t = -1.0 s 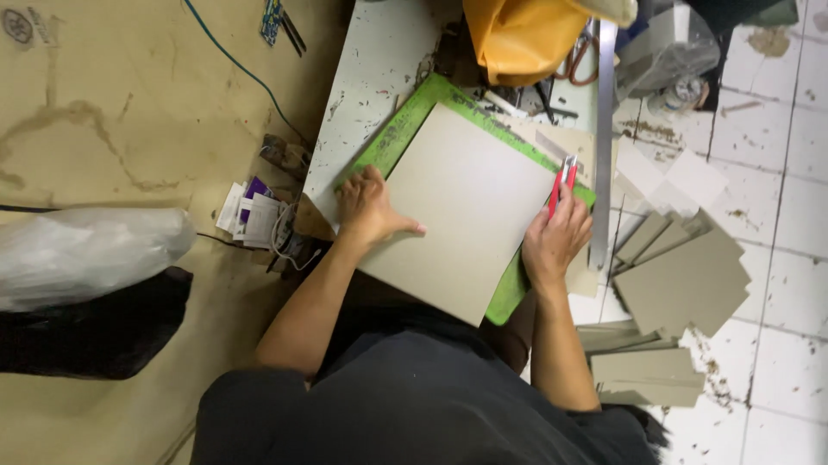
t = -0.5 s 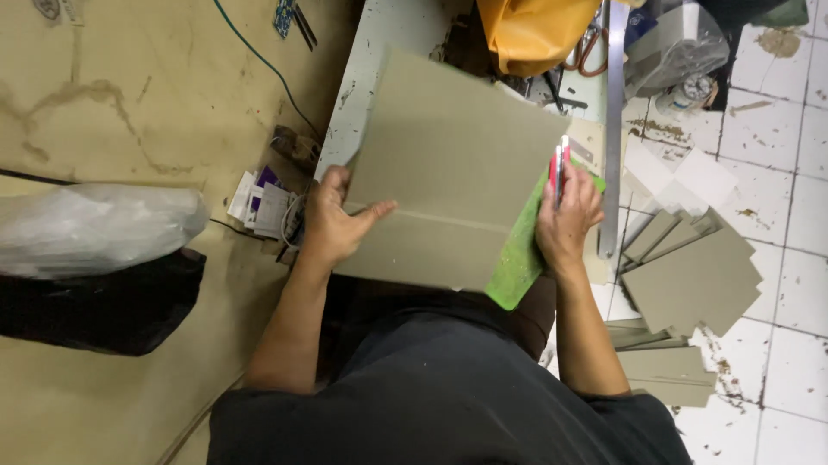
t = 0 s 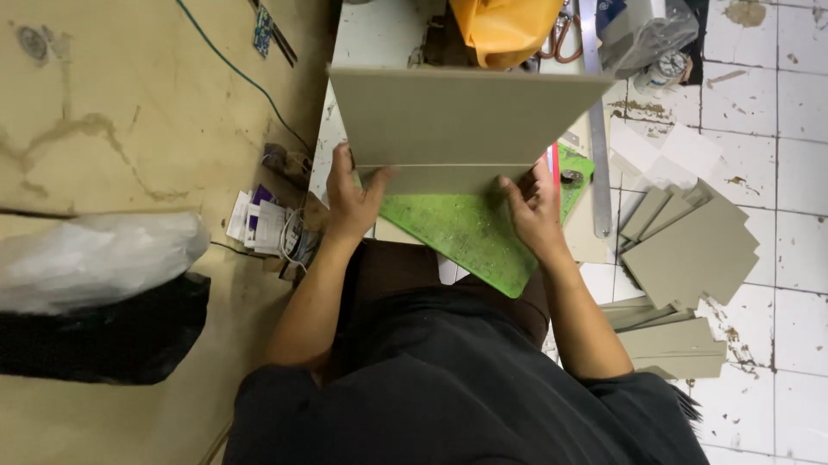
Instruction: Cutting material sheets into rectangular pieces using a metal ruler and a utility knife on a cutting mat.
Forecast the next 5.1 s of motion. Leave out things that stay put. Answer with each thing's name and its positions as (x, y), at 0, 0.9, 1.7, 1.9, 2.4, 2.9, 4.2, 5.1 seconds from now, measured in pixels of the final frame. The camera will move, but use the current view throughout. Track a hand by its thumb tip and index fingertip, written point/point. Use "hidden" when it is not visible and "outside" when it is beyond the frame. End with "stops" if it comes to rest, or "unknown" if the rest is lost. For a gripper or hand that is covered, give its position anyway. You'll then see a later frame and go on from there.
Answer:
stack of grey cardboard sheets: (455, 129) (445, 156) (446, 161) (445, 161) (445, 161) (405, 174) (418, 150) (418, 150)
red utility knife: (552, 168) (552, 168) (552, 168) (552, 168) (552, 168) (552, 168) (540, 158) (500, 134)
silver snap-off blade: (569, 137) (569, 137) (569, 137) (569, 137) (569, 137) (555, 122) (596, 142) (543, 204)
left hand: (395, 169)/(362, 145) (379, 182)/(372, 184) (373, 188)/(371, 195) (369, 191)/(366, 198) (378, 210)/(371, 200) (360, 224)/(352, 223) (554, 159)/(536, 156) (502, 117)/(490, 125)
right hand: (501, 179)/(515, 158) (510, 195)/(506, 183) (516, 190)/(508, 183) (514, 191)/(508, 183) (516, 192)/(512, 177) (558, 146)/(562, 135) (616, 166)/(612, 153) (572, 228)/(566, 215)

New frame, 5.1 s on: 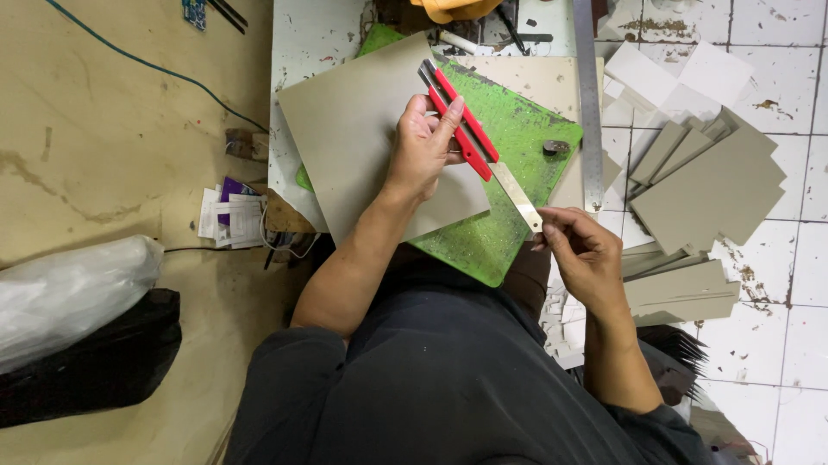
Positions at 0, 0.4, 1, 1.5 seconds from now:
red utility knife: (459, 120) (461, 125) (430, 119) (431, 121)
silver snap-off blade: (515, 195) (503, 187) (482, 166) (483, 176)
black knife locking knob: (555, 150) (555, 150) (531, 164) (502, 202)
left hand: (460, 99)/(451, 105) (462, 106)/(455, 111) (429, 105)/(428, 103) (433, 110)/(432, 108)
right hand: (546, 225)/(539, 211) (529, 214)/(520, 198) (534, 167)/(527, 156) (512, 202)/(500, 197)

